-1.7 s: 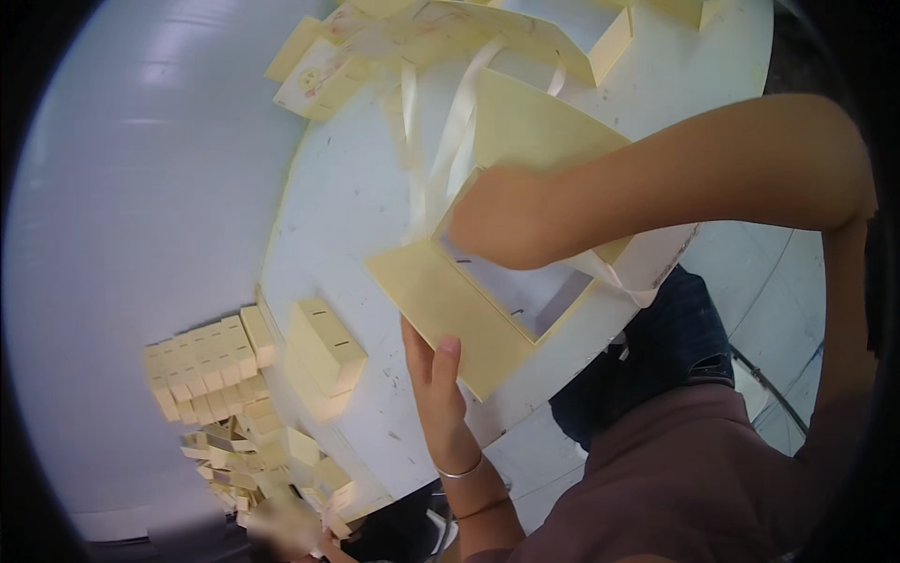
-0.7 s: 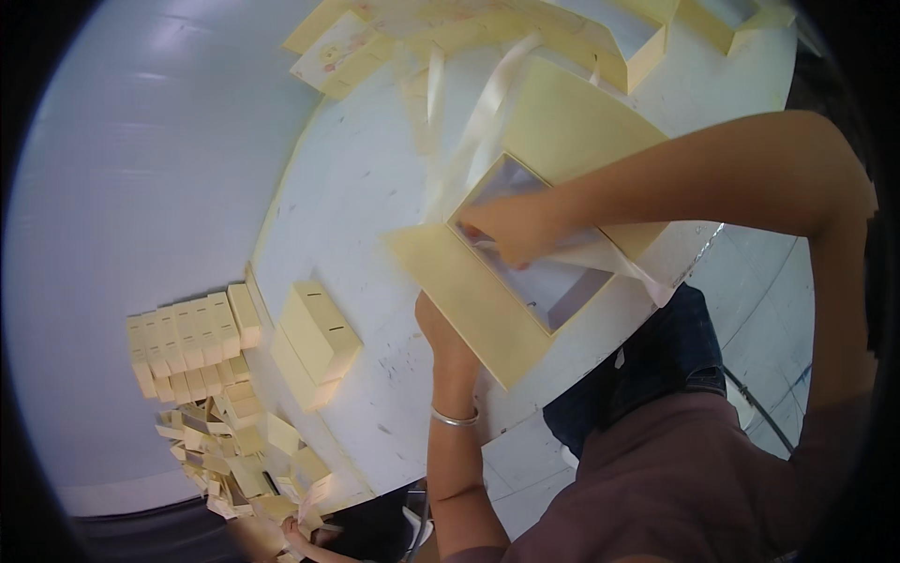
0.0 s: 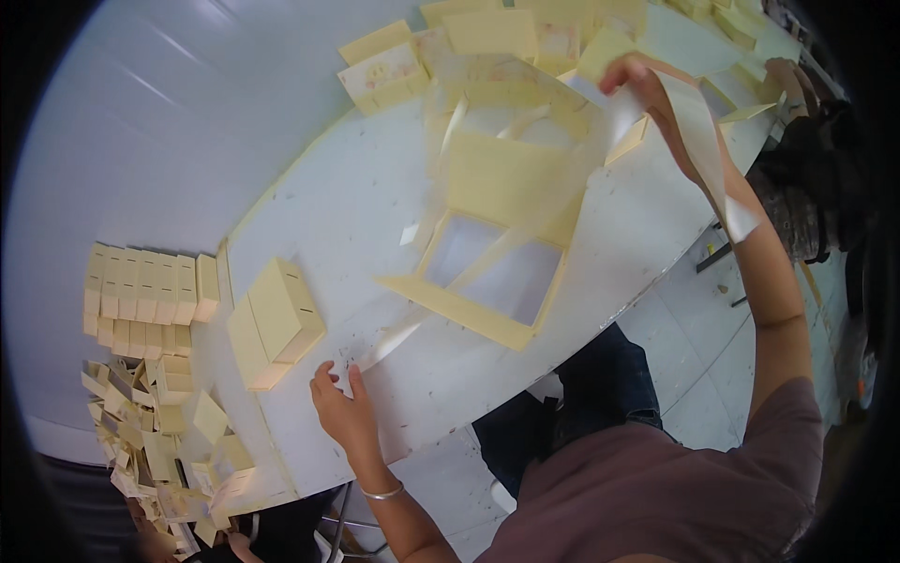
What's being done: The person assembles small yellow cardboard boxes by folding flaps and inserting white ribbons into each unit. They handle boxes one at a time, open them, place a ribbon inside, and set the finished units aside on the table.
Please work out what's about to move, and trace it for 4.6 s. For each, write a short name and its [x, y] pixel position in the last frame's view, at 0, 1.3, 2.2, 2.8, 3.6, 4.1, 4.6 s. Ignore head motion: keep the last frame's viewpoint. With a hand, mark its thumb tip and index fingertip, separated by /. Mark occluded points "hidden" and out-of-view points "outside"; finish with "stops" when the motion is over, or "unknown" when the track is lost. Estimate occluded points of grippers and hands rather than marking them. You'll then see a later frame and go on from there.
yellow cardboard gift box: [492, 267] [492, 267] [476, 244] [483, 244] [479, 240] [488, 234] [501, 226]
white satin ribbon: [541, 211] [510, 158] [491, 205] [478, 210] [484, 212] [484, 218] [478, 240]
left hand: [353, 371]/[337, 364] [486, 195]/[480, 213] [430, 298]/[431, 270] [427, 311]/[435, 281] [420, 290]/[433, 273] [432, 315]/[425, 309] [433, 332]/[428, 333]
right hand: [634, 66]/[607, 85] [553, 139]/[523, 116] [491, 265]/[484, 269] [508, 253]/[507, 258] [485, 278]/[493, 278] [501, 292]/[489, 270] [543, 293]/[556, 270]

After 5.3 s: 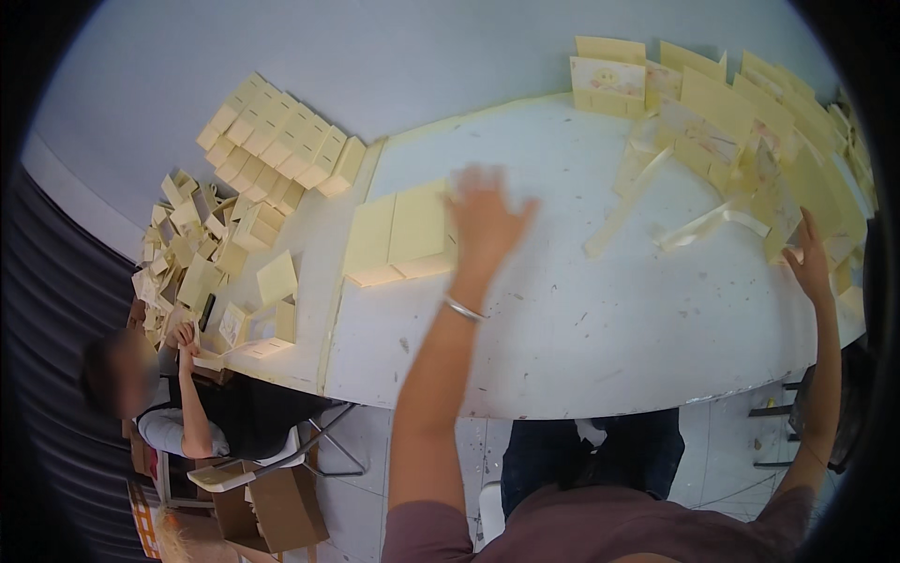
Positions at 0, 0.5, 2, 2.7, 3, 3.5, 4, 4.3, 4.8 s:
yellow cardboard gift box: [795, 204] [794, 224] stops
yellow cardboard gift box: [422, 229] [532, 271] [614, 333] [673, 334] [711, 335] stops
white satin ribbon: hidden hidden hidden [658, 362] [672, 359] [829, 414] [764, 462] [765, 448] [734, 372]
left hand: [533, 210]/[495, 177] [525, 298]/[509, 248] [580, 270]/[581, 249] [627, 264]/[611, 233] [672, 272]/[656, 194] [807, 348]/[797, 368] [769, 465]/[785, 370] [725, 435]/[756, 398] [724, 366]/[738, 327]
right hand: [798, 250]/[799, 219] [701, 339]/[717, 299] [629, 257]/[637, 239] [684, 317]/[680, 311] [680, 293]/[684, 297] unknown

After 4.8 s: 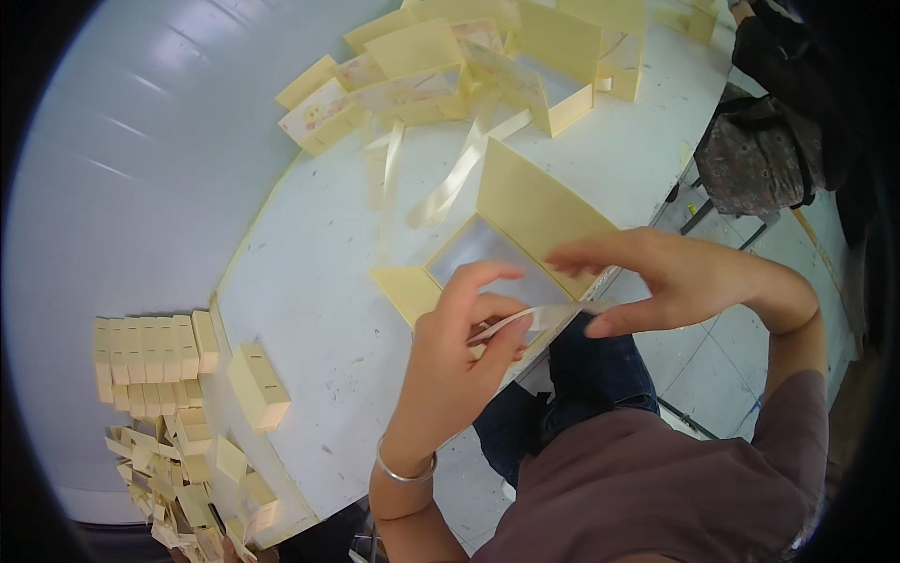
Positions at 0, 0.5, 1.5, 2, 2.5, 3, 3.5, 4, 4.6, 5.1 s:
yellow cardboard gift box: [492, 274] [498, 291] [492, 285] [501, 293] [501, 248] [501, 248] [501, 248] [505, 252] [502, 257] [497, 262]
white satin ribbon: [534, 314] [554, 301] [540, 318] [533, 314] [507, 223] [536, 259] [534, 210] [576, 185] [546, 176] [551, 174]
left hand: [517, 318]/[505, 271] [446, 331]/[369, 280] [410, 329]/[385, 298] [420, 319]/[416, 316] [345, 390]/[330, 380] [578, 365]/[563, 309] [480, 344]/[505, 307] [437, 347]/[436, 335] [484, 312]/[473, 298] [488, 320]/[474, 300]
right hand: [584, 293]/[563, 279] [481, 255]/[489, 260] [486, 279]/[483, 288] [480, 286]/[458, 287] [524, 222]/[471, 218] [546, 242]/[534, 236] [542, 341]/[502, 332] [521, 268]/[517, 269] [520, 293]/[508, 295] [525, 293]/[514, 297]

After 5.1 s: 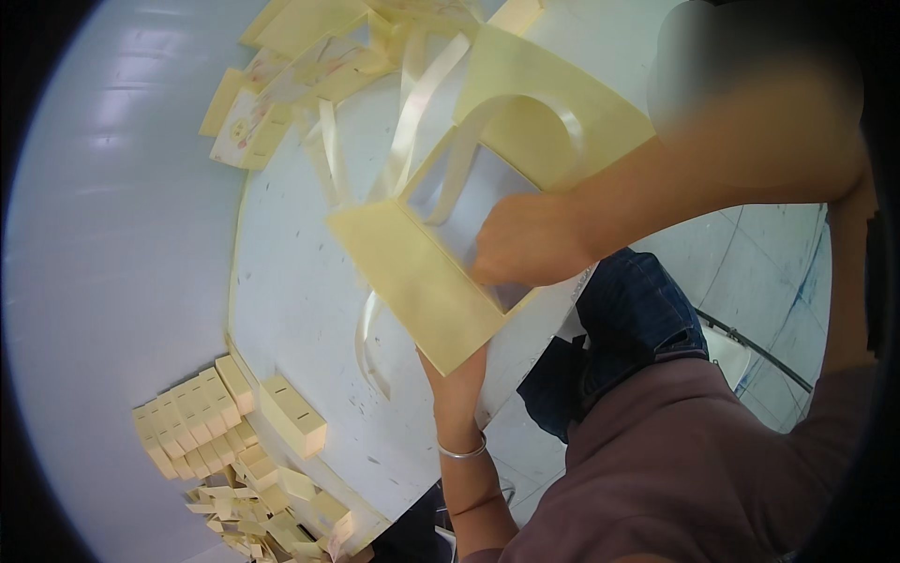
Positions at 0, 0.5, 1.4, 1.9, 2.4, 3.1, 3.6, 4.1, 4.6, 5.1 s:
yellow cardboard gift box: [481, 225] [480, 224] [489, 208] [475, 8] outside stops
yellow cardboard gift box: [292, 414] [292, 414] [292, 414] [292, 414] [291, 419] [437, 294] [440, 275] [445, 271] [431, 277] [454, 297]
white satin ribbon: [513, 101] [505, 105] [419, 254] [442, 151] [428, 56] stops
white satin ribbon: hidden hidden hidden hidden hidden hidden hidden [435, 276] [435, 276] [388, 316]
left hand: [485, 306]/[462, 286] [483, 293]/[461, 273] [403, 347]/[371, 332] [408, 233]/[379, 217] [306, 416]/[285, 429] [432, 341]/[366, 308] [429, 272]/[392, 246] [397, 359]/[411, 323] [362, 326]/[386, 289] [311, 332]/[253, 274]
right hand: [519, 264]/[506, 272] [493, 271]/[490, 276] [541, 314]/[546, 284] [522, 46]/[529, 30] [553, 78]/[527, 27] [508, 350]/[461, 260] [518, 349]/[481, 293] [538, 271]/[524, 231] [611, 209]/[577, 164] [343, 291]/[368, 271]

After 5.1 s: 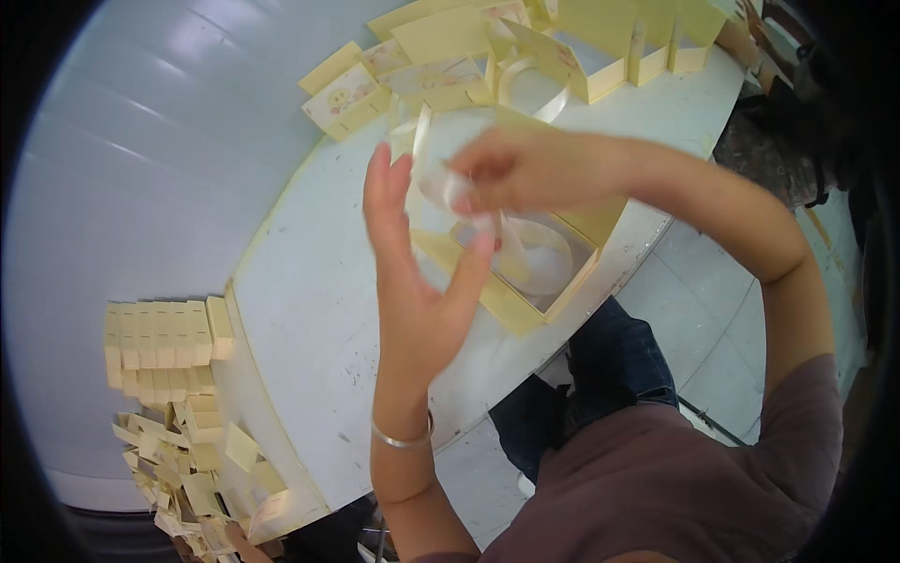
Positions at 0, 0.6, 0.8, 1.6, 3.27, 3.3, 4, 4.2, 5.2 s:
yellow cardboard gift box: [534, 260] [534, 260] [534, 260] [534, 260] [524, 250] [525, 247] [477, 269] [477, 269] [536, 241]
white satin ribbon: [506, 236] [767, 235] [730, 253] [648, 322] [564, 265] [564, 265] [529, 228] [526, 234] [570, 321]
left hand: [461, 216]/[431, 163] [699, 242]/[720, 148] [496, 209]/[569, 180] [683, 345]/[683, 341] [464, 272]/[456, 266] [448, 279]/[442, 276] [367, 389]/[368, 394] [357, 439]/[350, 440] [429, 238]/[454, 231]
right hand: [469, 215]/[482, 215] [856, 258]/[815, 263] [862, 263]/[843, 261] [602, 288]/[583, 304] [501, 256]/[480, 258] [506, 253]/[482, 252] [711, 51]/[676, 59] [650, 31]/[616, 33] [537, 284]/[540, 281]

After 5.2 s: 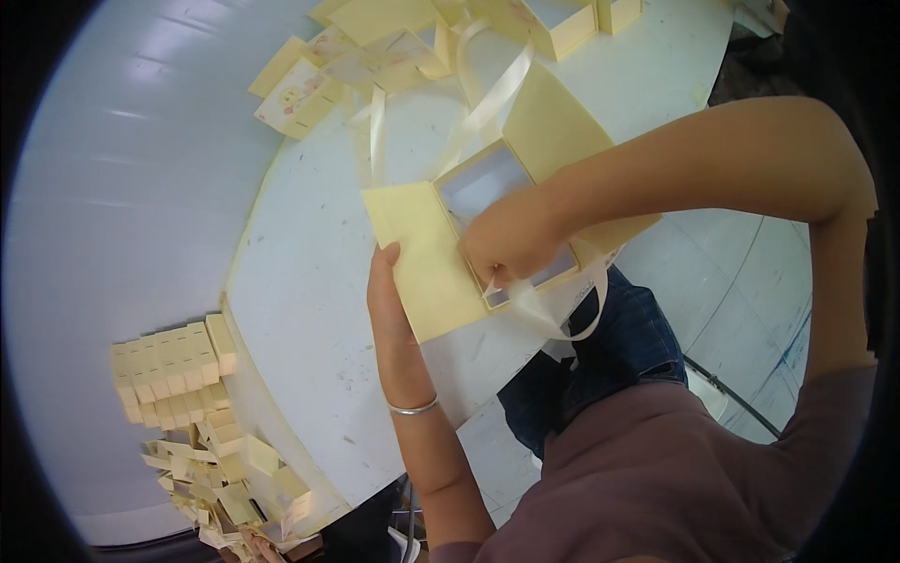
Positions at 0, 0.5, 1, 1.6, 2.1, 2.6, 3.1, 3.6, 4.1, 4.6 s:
yellow cardboard gift box: [506, 225] [503, 227] [505, 222] [502, 220] [502, 219] [495, 220] [496, 224] [526, 34] [493, 28] [493, 28]
white satin ribbon: [548, 317] [576, 288] [578, 288] [574, 284] [574, 283] [545, 272] [479, 263] [426, 172] [425, 183] [425, 183]
left hand: [385, 245]/[414, 229] [395, 255]/[420, 234] [477, 297]/[471, 287] [468, 284]/[465, 277] [467, 289]/[465, 279] [439, 286]/[436, 280] [420, 365]/[417, 362] [386, 258]/[384, 238] [393, 391]/[354, 372] [413, 399]/[376, 376]
right hand: [510, 276]/[514, 272] [504, 270]/[516, 262] [507, 273]/[522, 269] [496, 271]/[507, 271] [495, 271]/[500, 272] [496, 259]/[489, 245] [566, 304]/[556, 273] [585, 78]/[586, 65] [545, 162]/[505, 148] [443, 298]/[404, 285]

